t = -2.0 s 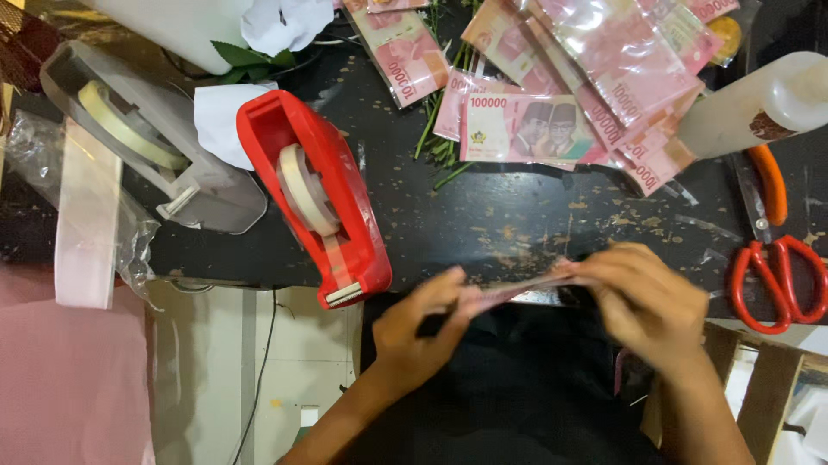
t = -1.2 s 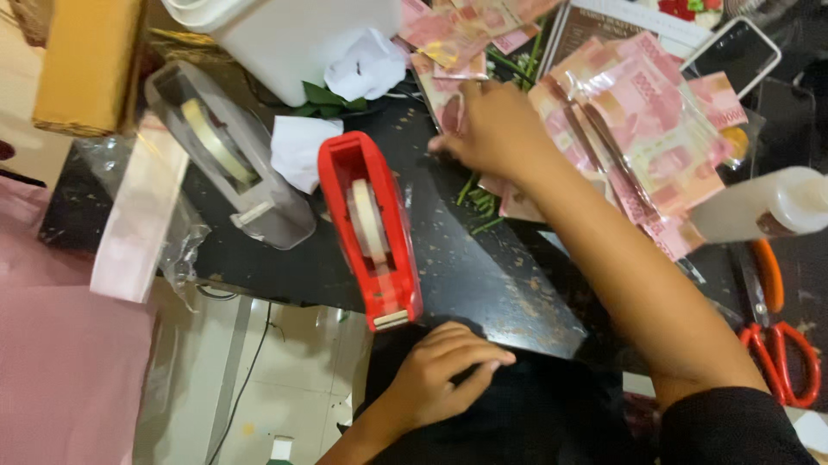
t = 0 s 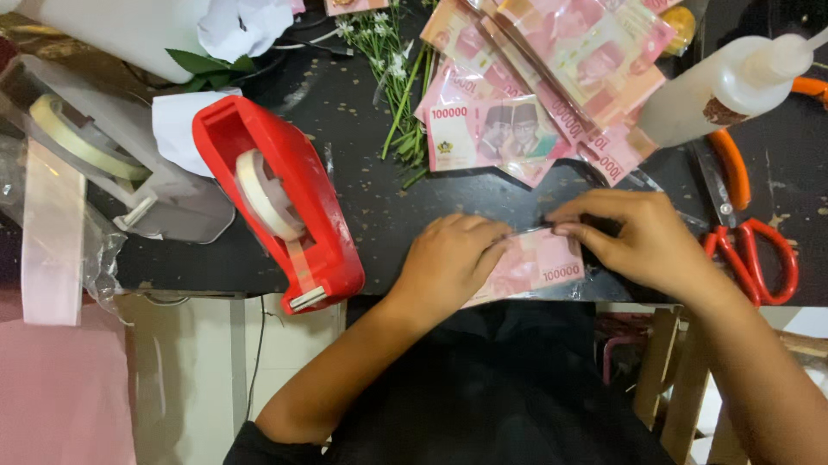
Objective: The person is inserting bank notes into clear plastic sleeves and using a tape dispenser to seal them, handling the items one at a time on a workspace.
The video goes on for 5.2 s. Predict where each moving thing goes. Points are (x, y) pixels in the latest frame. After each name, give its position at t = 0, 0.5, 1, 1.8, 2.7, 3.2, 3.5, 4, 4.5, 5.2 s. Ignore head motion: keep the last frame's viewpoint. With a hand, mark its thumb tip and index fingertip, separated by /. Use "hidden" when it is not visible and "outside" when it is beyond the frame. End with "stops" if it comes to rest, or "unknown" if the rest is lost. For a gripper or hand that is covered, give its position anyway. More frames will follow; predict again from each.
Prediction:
pink banknote in clear sleeve: (520, 265) (521, 261) (514, 265) (516, 276) (544, 273) (543, 272) (543, 274) (547, 269) (560, 259) (557, 265)
left hand: (504, 243)/(510, 235) (508, 242)/(515, 237) (508, 240)/(511, 237) (507, 245)/(498, 256) (525, 256)/(508, 232) (500, 250)/(511, 235) (517, 256)/(510, 236) (530, 255)/(510, 227) (534, 261)/(523, 237) (537, 256)/(511, 206)
right hand: (559, 230)/(548, 223) (567, 227)/(547, 221) (548, 234)/(538, 225) (539, 259)/(535, 239) (539, 212)/(520, 217) (544, 206)/(515, 215) (542, 207)/(516, 215) (537, 207)/(514, 215) (353, 289)/(343, 273) (343, 341)/(345, 345)

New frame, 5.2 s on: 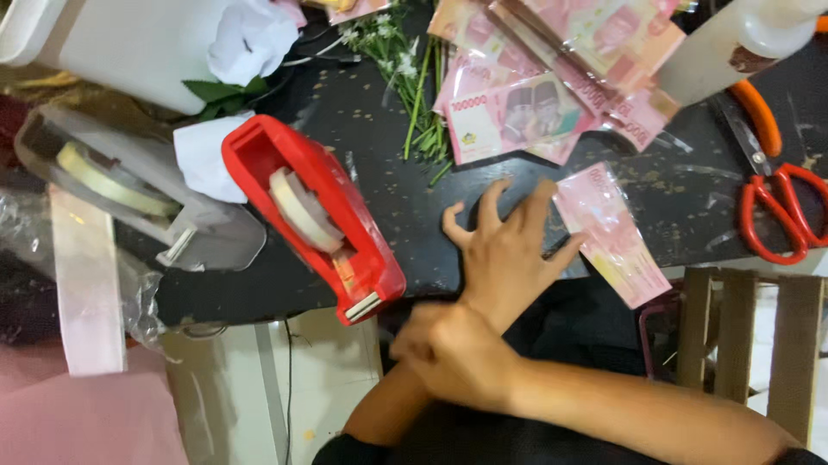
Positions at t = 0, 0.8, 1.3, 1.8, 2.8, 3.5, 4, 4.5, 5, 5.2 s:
pink banknote in clear sleeve: (611, 235) (599, 219) (602, 220) (604, 221) (597, 225) (598, 219) (601, 212) (597, 201) (589, 183) (592, 188)
left hand: (582, 230)/(549, 185) (574, 223)/(545, 163) (573, 218)/(551, 169) (573, 221)/(550, 178) (566, 216)/(553, 193) (598, 246)/(548, 196) (575, 240)/(558, 203) (595, 253)/(562, 185) (567, 233)/(547, 165) (596, 232)/(543, 158)
right hand: (400, 345)/(401, 348) (576, 220)/(579, 196) (572, 218)/(590, 160) (578, 213)/(587, 170) (571, 215)/(579, 178) (614, 278)/(618, 253) (603, 274)/(609, 265) (612, 266)/(610, 259) (568, 254)/(560, 241) (397, 275)/(391, 276)

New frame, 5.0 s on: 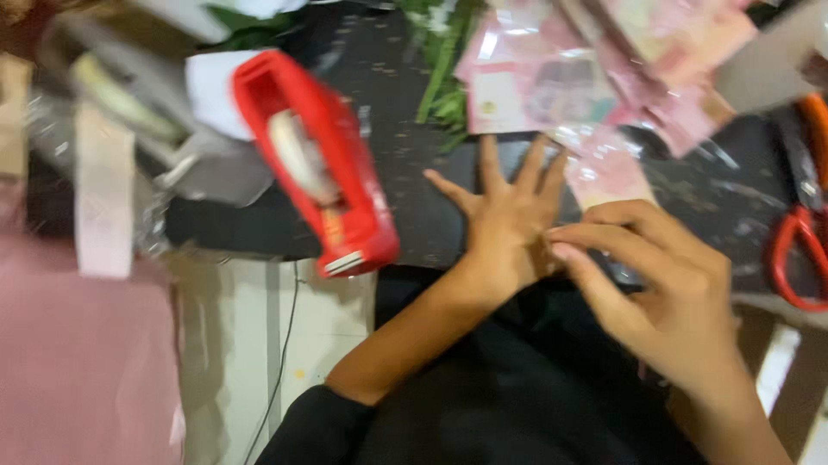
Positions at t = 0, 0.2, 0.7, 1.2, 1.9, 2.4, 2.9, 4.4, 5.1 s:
pink banknote in clear sleeve: (608, 178) (604, 186) (612, 189) (620, 181) (614, 173) (613, 170) (610, 203) (666, 140) outside
left hand: (573, 227)/(567, 151) (603, 231)/(563, 142) (605, 232)/(564, 148) (600, 233)/(562, 145) (620, 234)/(568, 145) (621, 237)/(567, 144) (616, 291)/(559, 182) (521, 210)/(528, 200) (402, 294)/(405, 310)
right hand: (555, 246)/(549, 230) (370, 233)/(368, 234) (348, 271)/(376, 289) (598, 261)/(587, 265) (614, 215)/(629, 165) (615, 210)/(647, 167) (648, 297)/(636, 262) (746, 142)/(754, 132) outside

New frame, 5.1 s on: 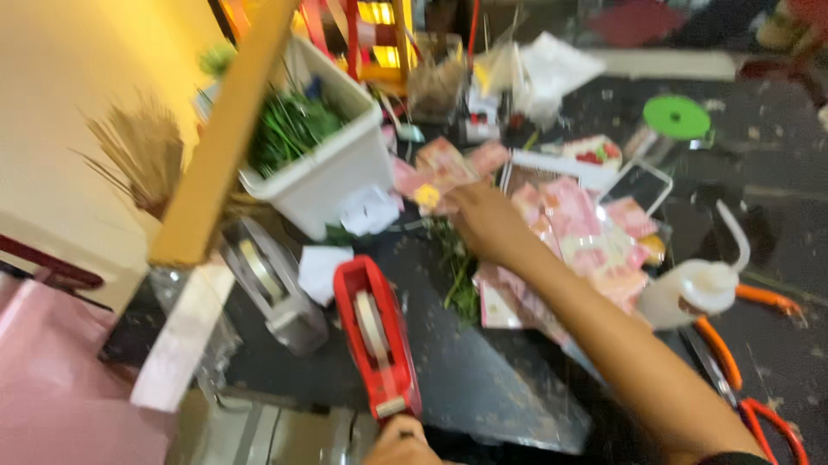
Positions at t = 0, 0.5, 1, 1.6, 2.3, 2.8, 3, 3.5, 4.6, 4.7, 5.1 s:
pink banknote in clear sleeve: (424, 189) (415, 184) (471, 222) (562, 380) (541, 364) (537, 360) (542, 362) (540, 361) (548, 357) stops
right hand: (456, 215)/(444, 201) (418, 211)/(423, 204) (509, 214)/(493, 198) (586, 380)/(574, 365) (578, 431)/(562, 406) (554, 433)/(545, 416) (558, 435)/(549, 417) (560, 443)/(547, 423) (551, 427)/(555, 417) (551, 427)/(553, 415) (561, 423)/(557, 414)

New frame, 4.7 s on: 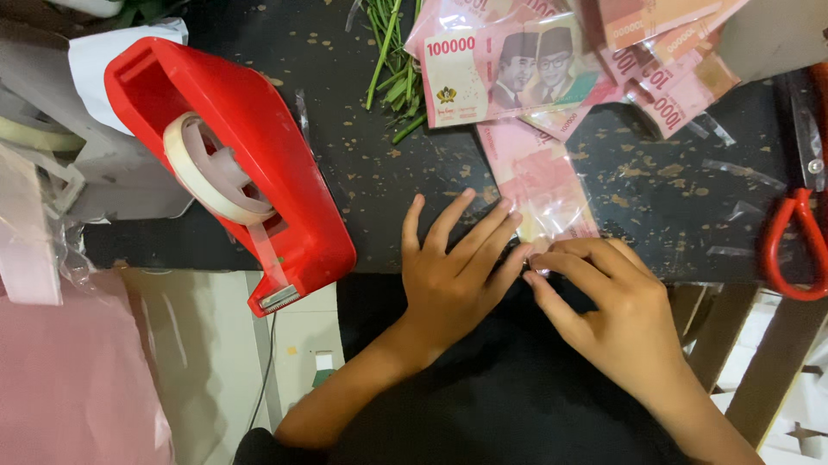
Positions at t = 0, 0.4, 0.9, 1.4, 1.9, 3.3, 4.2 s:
pink banknote in clear sleeve: (537, 187) (546, 184) (542, 194) (542, 196) (553, 195) (548, 166) (558, 182)
left hand: (530, 240)/(517, 221) (534, 241)/(516, 214) (529, 254)/(508, 214) (520, 254)/(517, 201) (536, 260)/(519, 190) (539, 233)/(520, 189) (574, 280)/(522, 201)
right hand: (532, 278)/(537, 263) (547, 271)/(543, 259) (530, 283)/(537, 289) (386, 369)/(362, 346) (231, 326)/(260, 327) (551, 234)/(554, 175) (570, 285)/(593, 223)

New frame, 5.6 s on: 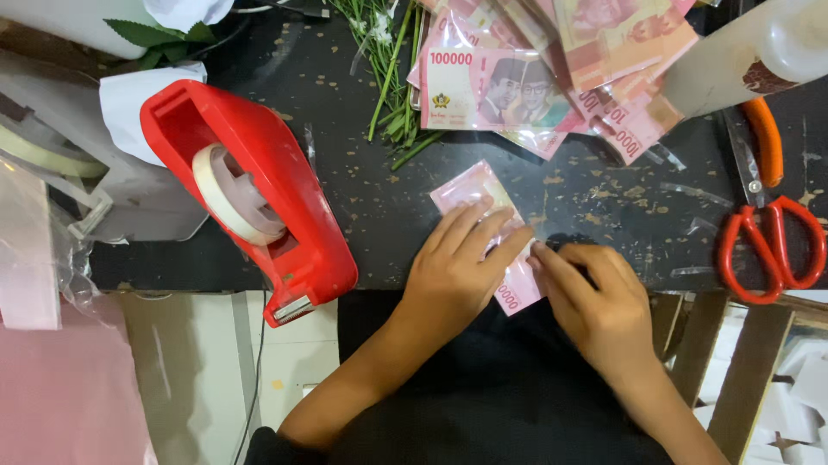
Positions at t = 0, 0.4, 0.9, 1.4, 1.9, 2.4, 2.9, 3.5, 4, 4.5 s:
pink banknote in clear sleeve: (489, 239) (498, 266) (527, 280) (514, 283) (534, 260) (527, 280) (558, 267) (557, 262) (562, 257) (592, 262)
left hand: (511, 242)/(527, 228) (502, 246)/(501, 253) (511, 257)/(509, 242) (507, 270)/(506, 234) (507, 273)/(525, 214) (506, 281)/(521, 208) (541, 276)/(521, 201) (546, 270)/(519, 197) (543, 271)/(518, 199) (537, 347)/(526, 227)
right hand: (545, 260)/(539, 252) (561, 276)/(559, 262) (545, 191)/(527, 204) (545, 236)/(509, 203) (258, 300)/(277, 314) (332, 400)/(339, 402) (556, 250)/(559, 211) (541, 237)/(559, 199) (544, 250)/(556, 206) (619, 332)/(607, 294)

